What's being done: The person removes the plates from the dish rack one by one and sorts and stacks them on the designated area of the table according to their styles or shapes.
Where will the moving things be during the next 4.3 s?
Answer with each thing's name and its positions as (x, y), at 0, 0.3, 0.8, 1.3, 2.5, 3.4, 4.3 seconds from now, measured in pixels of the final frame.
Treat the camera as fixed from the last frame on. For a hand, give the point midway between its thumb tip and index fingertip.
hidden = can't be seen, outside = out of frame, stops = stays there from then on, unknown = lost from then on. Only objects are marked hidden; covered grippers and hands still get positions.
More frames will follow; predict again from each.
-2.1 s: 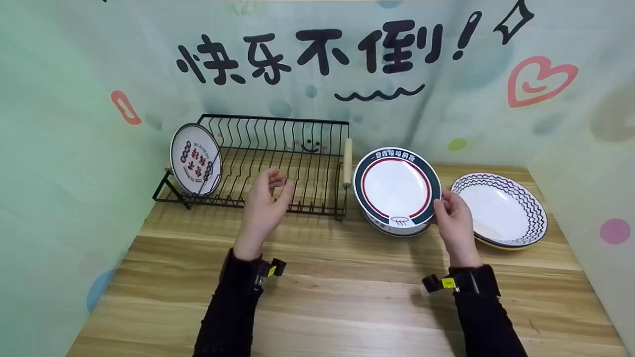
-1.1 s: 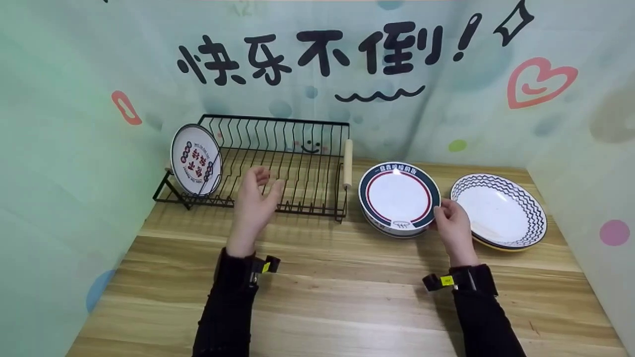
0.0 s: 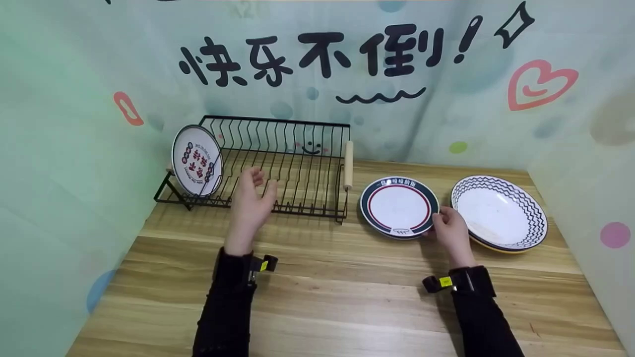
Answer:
left hand: (266, 167) (264, 168) (262, 168) (257, 167) (245, 165) (200, 154) (176, 153)
right hand: (435, 204) (434, 205) (434, 205) (428, 212) (426, 197) (427, 194) (425, 201)

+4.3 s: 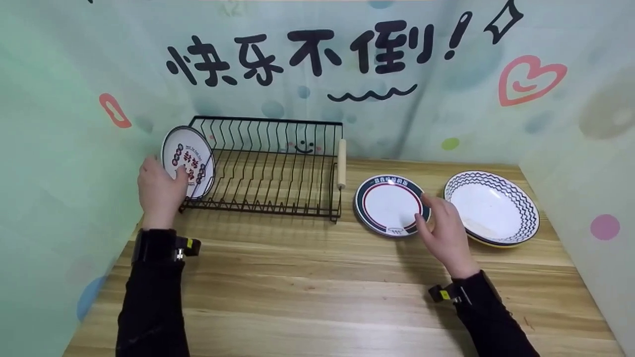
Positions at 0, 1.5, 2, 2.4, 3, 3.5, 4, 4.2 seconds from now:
right hand: (418, 198) (399, 203) (397, 203) (395, 203) (392, 202) (392, 199) stops

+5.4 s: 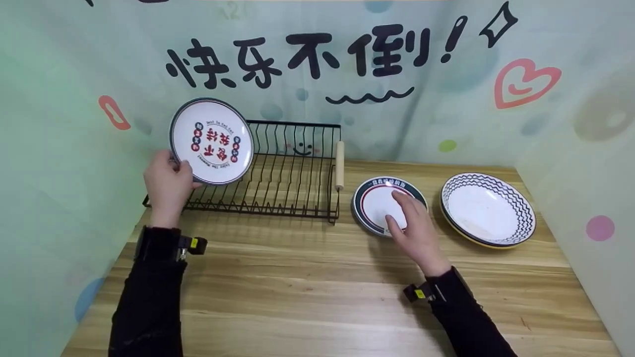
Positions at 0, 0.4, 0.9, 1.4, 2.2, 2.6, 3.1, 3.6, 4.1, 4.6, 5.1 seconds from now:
white plate with red Chinese characters: (211, 142) (230, 147) (250, 155) (269, 162) (299, 175) (316, 183) (335, 195) (345, 200) (356, 202) (380, 197) (392, 202)
left hand: (183, 153) (201, 158) (220, 165) (237, 171) (265, 183) (280, 188) (298, 197) (308, 202) (317, 211) (312, 220) (299, 226)
right hand: (389, 197) (388, 198) (389, 199) (388, 198) (383, 198) (380, 198) (376, 199) (381, 207) (393, 208) (414, 204) (424, 209)

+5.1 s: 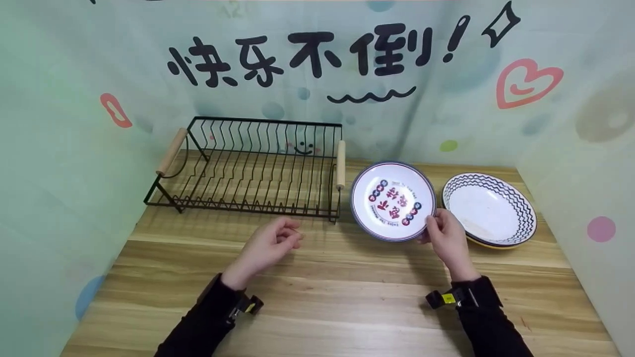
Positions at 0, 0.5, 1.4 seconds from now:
left hand: (299, 225) (284, 225) (263, 222)

